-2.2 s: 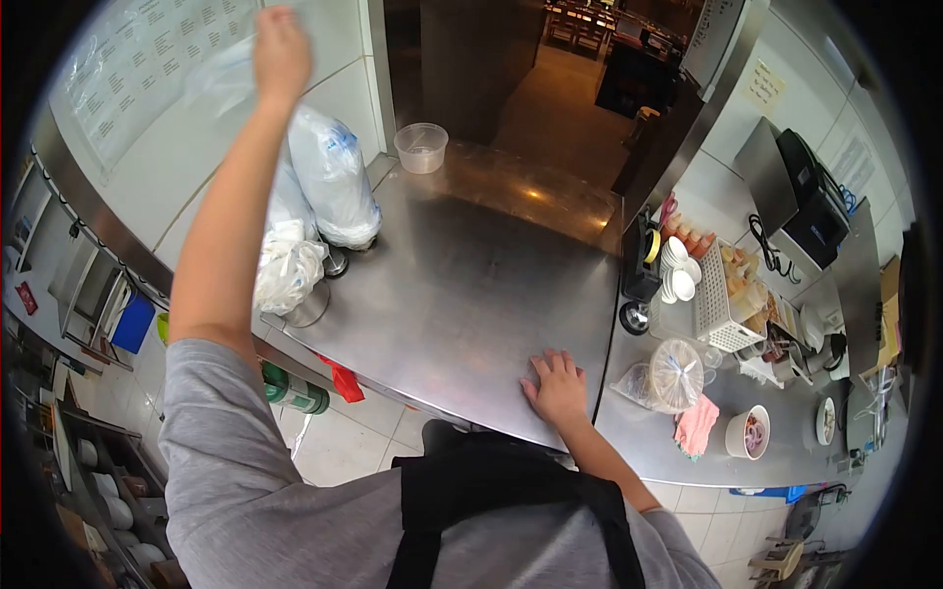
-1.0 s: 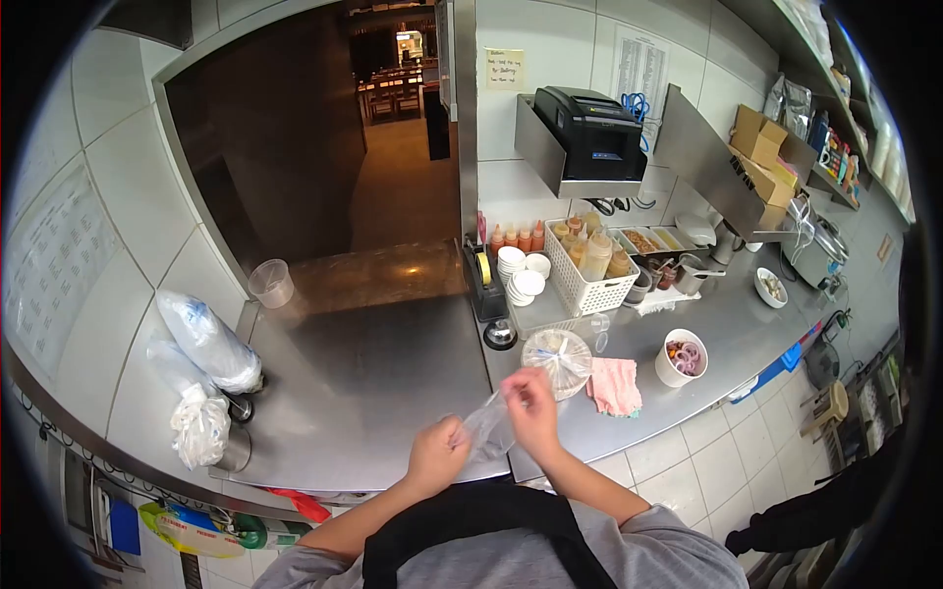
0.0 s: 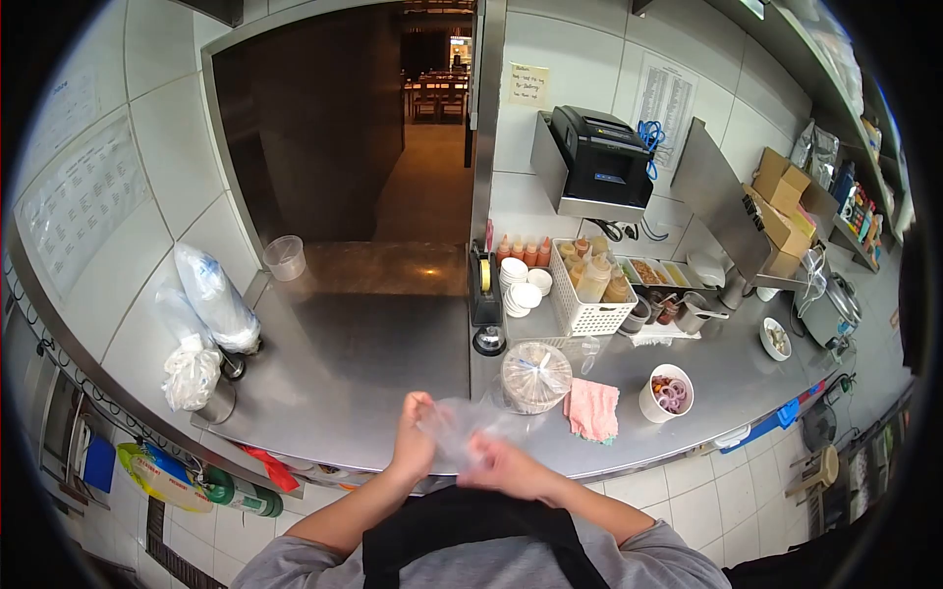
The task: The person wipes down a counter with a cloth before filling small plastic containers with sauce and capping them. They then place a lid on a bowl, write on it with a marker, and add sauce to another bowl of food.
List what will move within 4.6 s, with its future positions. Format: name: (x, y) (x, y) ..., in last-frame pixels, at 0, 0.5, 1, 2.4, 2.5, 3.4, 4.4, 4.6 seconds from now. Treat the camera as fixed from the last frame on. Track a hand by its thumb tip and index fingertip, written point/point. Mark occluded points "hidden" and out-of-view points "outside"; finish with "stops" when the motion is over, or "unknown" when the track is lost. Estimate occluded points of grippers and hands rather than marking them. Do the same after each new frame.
small clear plastic bag: (464, 427) (494, 420) (447, 434) (420, 429) (418, 425) (411, 438) (434, 442) (444, 444)
left hand: (440, 409)/(431, 406) (466, 438)/(467, 399) (428, 453)/(439, 454) (411, 432)/(422, 404) (400, 416)/(411, 383) (435, 440)/(440, 435) (437, 449)/(440, 437) (435, 451)/(438, 437)
right hand: (474, 466)/(477, 458) (496, 419)/(509, 392) (475, 432)/(476, 405) (430, 452)/(424, 426) (431, 455)/(424, 431) (410, 443)/(406, 439) (427, 450)/(426, 445) (445, 453)/(448, 446)

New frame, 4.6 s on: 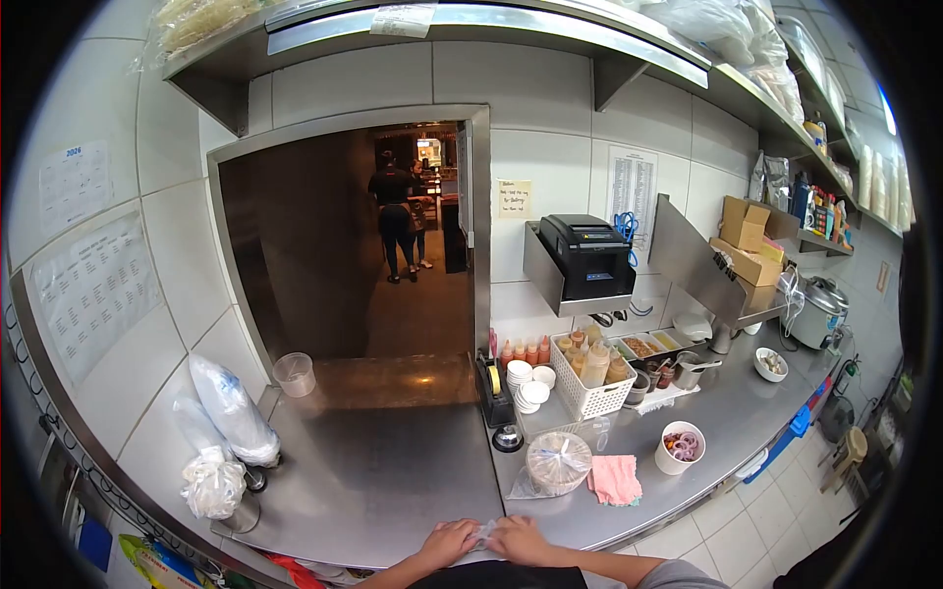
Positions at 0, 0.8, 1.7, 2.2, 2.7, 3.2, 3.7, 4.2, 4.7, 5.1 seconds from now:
small clear plastic bag: (485, 535) (496, 530) (531, 510) (542, 529) (543, 529) (574, 552) (507, 516) (455, 500) stops
small cup of red sauce: hidden hidden (529, 513) (542, 528) (557, 544) (573, 560) (513, 521) (455, 502) stops
white paper bowl of food with onion rings: (681, 446) (681, 446) (681, 446) (681, 446) (681, 446) (681, 446) (681, 446) (675, 431) (677, 392) (676, 391)
left hand: (477, 542)/(478, 530) (488, 529)/(491, 524) (528, 508)/(530, 502) (544, 534)/(542, 525) (549, 523)/(549, 518) (571, 546)/(572, 538) (514, 516)/(505, 518) (463, 517)/(452, 503) (519, 517)/(503, 501) (499, 513)/(475, 509)
right hand: (488, 542)/(489, 535) (516, 540)/(518, 552) (535, 521)/(541, 516) (557, 525)/(551, 522) (556, 538)/(559, 530) (580, 529)/(580, 530) (668, 444)/(685, 430) (691, 435)/(694, 436) (696, 393)/(694, 397) (671, 352)/(672, 357)

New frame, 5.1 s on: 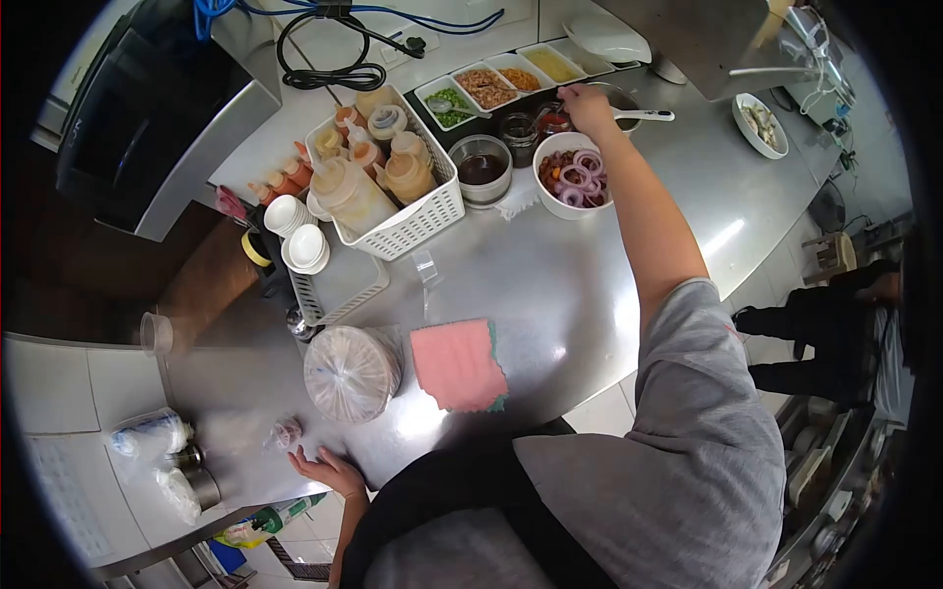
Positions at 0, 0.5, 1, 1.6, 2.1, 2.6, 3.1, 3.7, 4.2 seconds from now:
white paper bowl of food with onion rings: (575, 175) (575, 175) (575, 175) (575, 175) (575, 175) (558, 241) (388, 456) (386, 449) (386, 448)
small metal spoon: hidden (582, 107) (596, 137) (607, 164) (536, 119) (536, 119) (536, 119) hidden hidden
left hand: (319, 448)/(297, 449) (321, 445)/(300, 446) (321, 446)/(300, 446) (320, 448)/(298, 446) (320, 448)/(300, 446) (324, 452)/(302, 448) (404, 479)/(369, 434) (399, 465)/(378, 434) (398, 464)/(374, 431)
right hand: (560, 91)/(566, 99) (619, 91)/(611, 96) (618, 121)/(617, 117) (650, 142)/(639, 143) (575, 109)/(588, 106) (605, 238)/(608, 246) (443, 463)/(451, 460) (542, 370)/(542, 360) (577, 351)/(576, 344)

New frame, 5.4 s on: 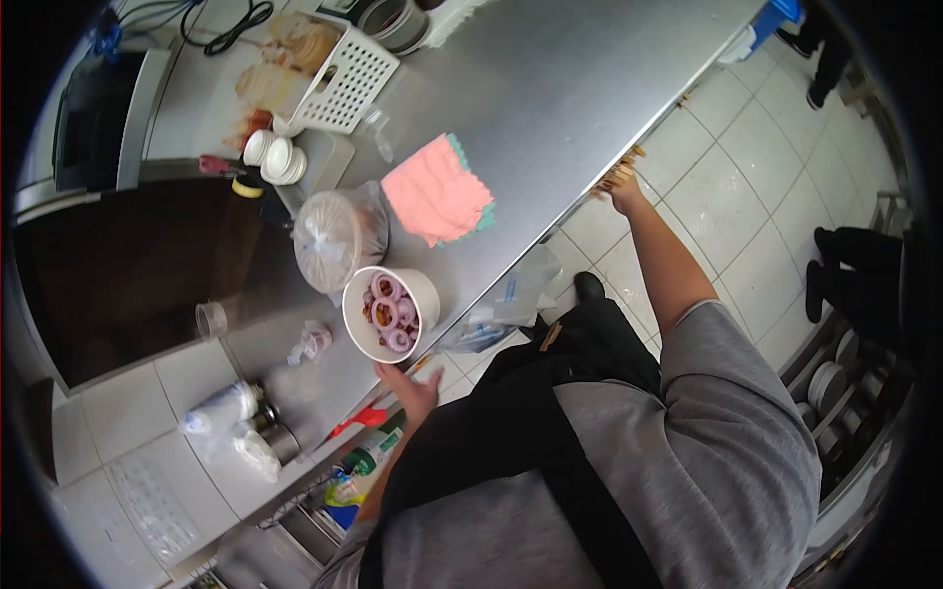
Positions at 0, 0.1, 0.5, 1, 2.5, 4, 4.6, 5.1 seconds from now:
white paper bowl of food with onion rings: (389, 314) (389, 314) (389, 314) (389, 314) (389, 314) (389, 314) (369, 332) (321, 351)
clear round plastic lid: hidden (588, 200) (632, 264) (632, 289) (602, 294) (443, 378) (381, 329) (322, 357)
left hand: (431, 363)/(384, 348) (438, 388)/(411, 375) (540, 313)/(549, 303) (576, 269)/(592, 264) (554, 282)/(552, 288) (433, 432)/(436, 421) (330, 344)/(339, 320) (282, 358)/(292, 337)
right hand: (604, 164)/(599, 154) (601, 169)/(597, 157) (655, 244)/(640, 215) (657, 266)/(650, 236) (613, 285)/(626, 267) (503, 311)/(502, 330) (377, 298)/(373, 292) (313, 327)/(313, 318)

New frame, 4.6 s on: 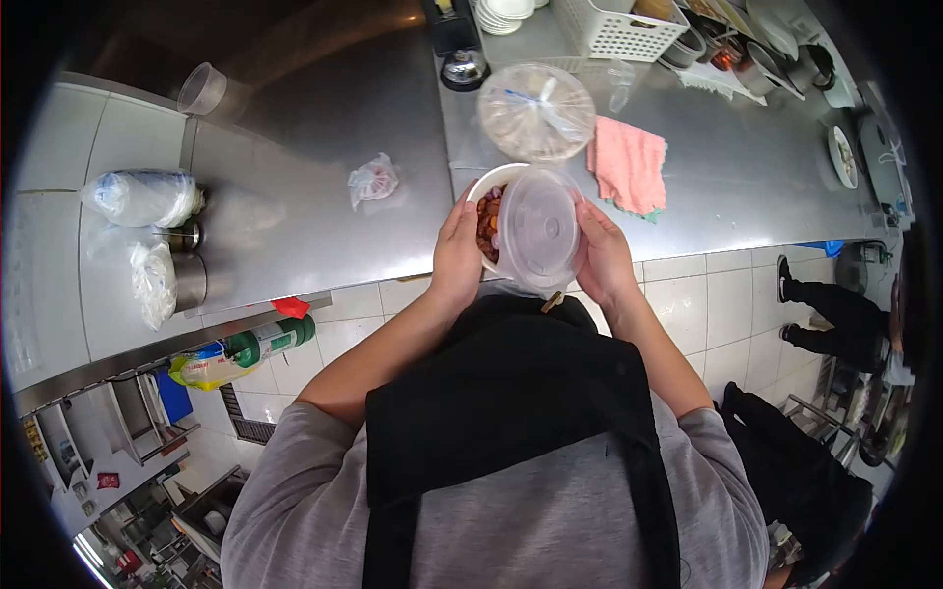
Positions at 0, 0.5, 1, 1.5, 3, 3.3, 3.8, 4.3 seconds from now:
white paper bowl of food with onion rings: (508, 221) (397, 198) (400, 196) (393, 197) (387, 231) (386, 229) (389, 229) (388, 257)
clear round plastic lid: (539, 228) (403, 205) (397, 197) (389, 197) (384, 231) (383, 229) (388, 228) (387, 256)
left hand: (466, 200)/(483, 184) (339, 171)/(366, 157) (361, 163)/(377, 155) (358, 176)/(361, 164) (371, 186)/(374, 177) (371, 184)/(375, 173) (368, 183)/(373, 185) (353, 215)/(359, 223)
right hand: (579, 202)/(559, 191) (441, 166)/(433, 158) (423, 159)/(409, 147) (423, 165)/(400, 141) (391, 186)/(386, 173) (391, 183)/(387, 173) (393, 180)/(395, 173) (384, 212)/(382, 204)

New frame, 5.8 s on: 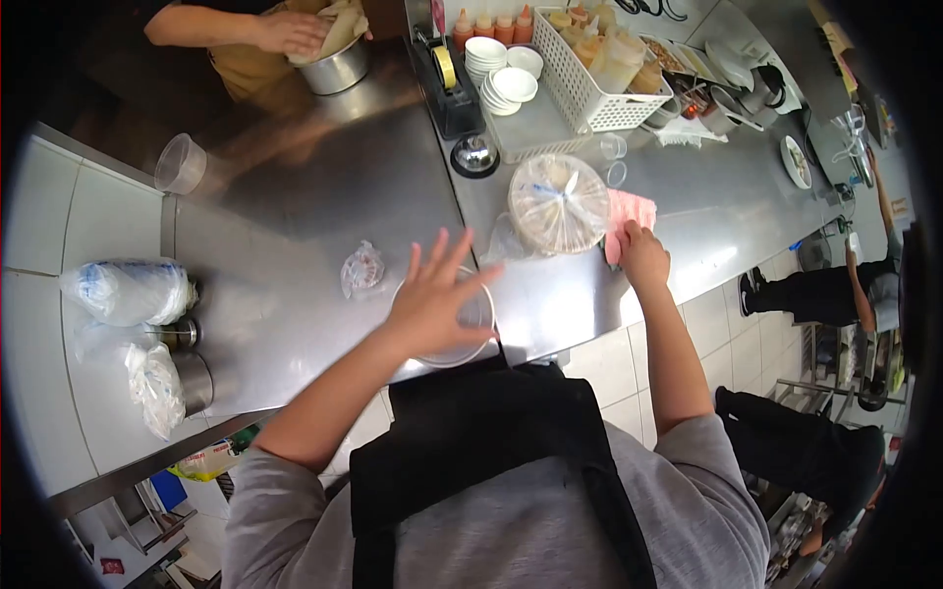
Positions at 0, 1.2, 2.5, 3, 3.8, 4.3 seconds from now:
white paper bowl of food with onion rings: (449, 317) (449, 317) (449, 317) (449, 317) (419, 331) (424, 330)
clear round plastic lid: (449, 315) (449, 315) (449, 315) (449, 315) (419, 331) (424, 329)
pink cloth: (628, 221) hidden (616, 250) stops
strip of clear tape: hidden (466, 108) (432, 314) (434, 309) (417, 331) (417, 329)
left hand: (488, 313)/(495, 261) (468, 232)/(447, 217) (381, 361)/(378, 337) (394, 343)/(365, 283) (396, 337)/(398, 316) (405, 340)/(407, 318)
right hand: (620, 233)/(632, 232) (472, 113)/(483, 101) (487, 238)/(502, 219) (465, 283)/(471, 262) (448, 346)/(430, 339) (449, 350)/(426, 336)

